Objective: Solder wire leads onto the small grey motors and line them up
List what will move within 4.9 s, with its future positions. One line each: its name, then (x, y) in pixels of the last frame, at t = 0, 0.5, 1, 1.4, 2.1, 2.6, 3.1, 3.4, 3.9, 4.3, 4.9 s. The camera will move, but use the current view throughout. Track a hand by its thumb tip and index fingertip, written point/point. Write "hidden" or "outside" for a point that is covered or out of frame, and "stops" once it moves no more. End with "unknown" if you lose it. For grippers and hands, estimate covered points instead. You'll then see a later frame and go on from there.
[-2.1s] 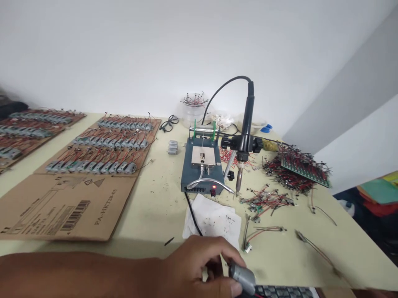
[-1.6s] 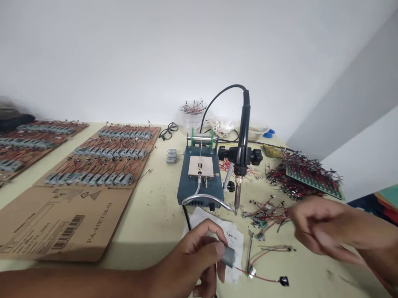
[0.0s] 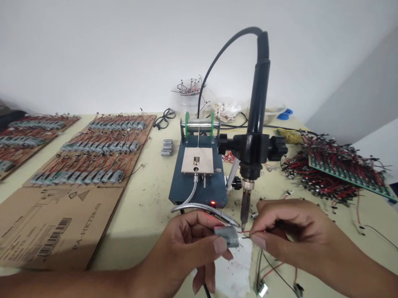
small grey motor: (227, 237) (226, 236) (227, 239) (227, 238) (225, 229) (224, 227) (225, 229) stops
red and black wire lead with small board: (267, 246) (266, 249) (268, 249) (267, 250) (266, 237) stops
left hand: (234, 237)/(222, 235) (234, 233)/(221, 234) (232, 237)/(222, 235) (232, 239)/(225, 237) (227, 226)/(222, 227) (223, 221)/(222, 225) (222, 228)/(221, 227) (225, 231)/(222, 230) (224, 226)/(221, 224) (225, 229)/(221, 228) (224, 229)/(219, 226)
right hand: (247, 238)/(252, 245) (251, 239)/(255, 246) (250, 240)/(255, 247) (249, 239)/(252, 242) (246, 239)/(255, 235) (247, 230)/(254, 232) (249, 226)/(255, 232) (249, 232)/(255, 236) (248, 236)/(254, 234) (246, 239)/(253, 233) (246, 233)/(253, 235)

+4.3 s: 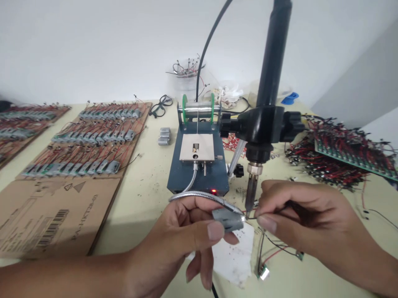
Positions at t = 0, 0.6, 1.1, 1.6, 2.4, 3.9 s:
small grey motor: (228, 220) (228, 220) (228, 221) (228, 219) (227, 222) (228, 235)
red and black wire lead with small board: (272, 226) (272, 225) (272, 226) (272, 225) (272, 227) (262, 232)
left hand: (228, 218)/(224, 217) (227, 218)/(221, 215) (227, 219)/(220, 217) (227, 218)/(223, 211) (226, 223)/(220, 220) (236, 234)/(214, 229)
right hand: (250, 227)/(257, 221) (251, 221)/(258, 224) (251, 217)/(257, 223) (253, 218)/(259, 223) (249, 219)/(256, 223) (253, 244)/(265, 243)

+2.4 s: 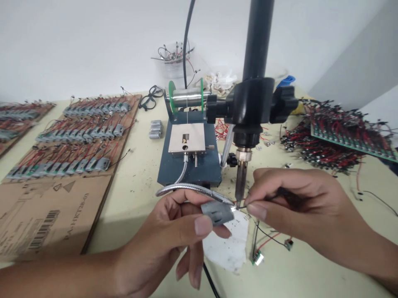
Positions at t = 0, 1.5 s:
small grey motor: (217, 214) (220, 226)
red and black wire lead with small board: (264, 215) (255, 221)
left hand: (215, 215)/(211, 212) (226, 225)/(207, 221)
right hand: (241, 209)/(248, 213) (245, 234)/(259, 231)

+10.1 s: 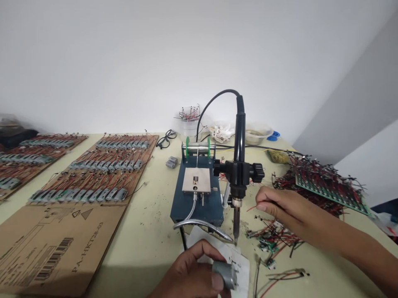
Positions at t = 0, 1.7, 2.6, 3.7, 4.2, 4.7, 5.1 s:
small grey motor: (225, 275) (225, 255) (222, 251) (222, 250) stops
red and black wire lead with small board: (261, 207) (265, 215) (260, 236) stops
left hand: (222, 280)/(217, 266) (225, 267)/(214, 252) (227, 253)/(217, 252) (227, 252)/(217, 251) (226, 252)/(216, 253) (224, 247)/(216, 252) (224, 247)/(221, 250)
right hand: (257, 203)/(265, 216) (246, 216)/(255, 228) (240, 236)/(245, 248) (241, 237)/(245, 249) (232, 240)/(234, 232) (240, 236)/(247, 247) (244, 235)/(249, 246)

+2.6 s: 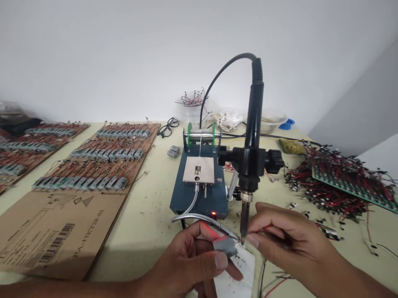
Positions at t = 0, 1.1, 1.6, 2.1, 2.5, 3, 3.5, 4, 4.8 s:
red and black wire lead with small board: (269, 233) (268, 235) (268, 235) (272, 232) (271, 236) (275, 237) (276, 239) (274, 239) (271, 239)
left hand: (231, 252)/(220, 247) (231, 250)/(220, 246) (230, 250)/(219, 247) (228, 246)/(218, 247) (229, 247)/(224, 247) (227, 253)/(217, 248) (230, 253)/(218, 250) (228, 249)/(214, 247) (229, 244)/(214, 246)
right hand: (246, 232)/(251, 245) (247, 233)/(251, 247) (237, 238)/(240, 228) (247, 232)/(253, 244) (251, 233)/(256, 244) (251, 237)/(258, 250) (250, 237)/(256, 248) stops

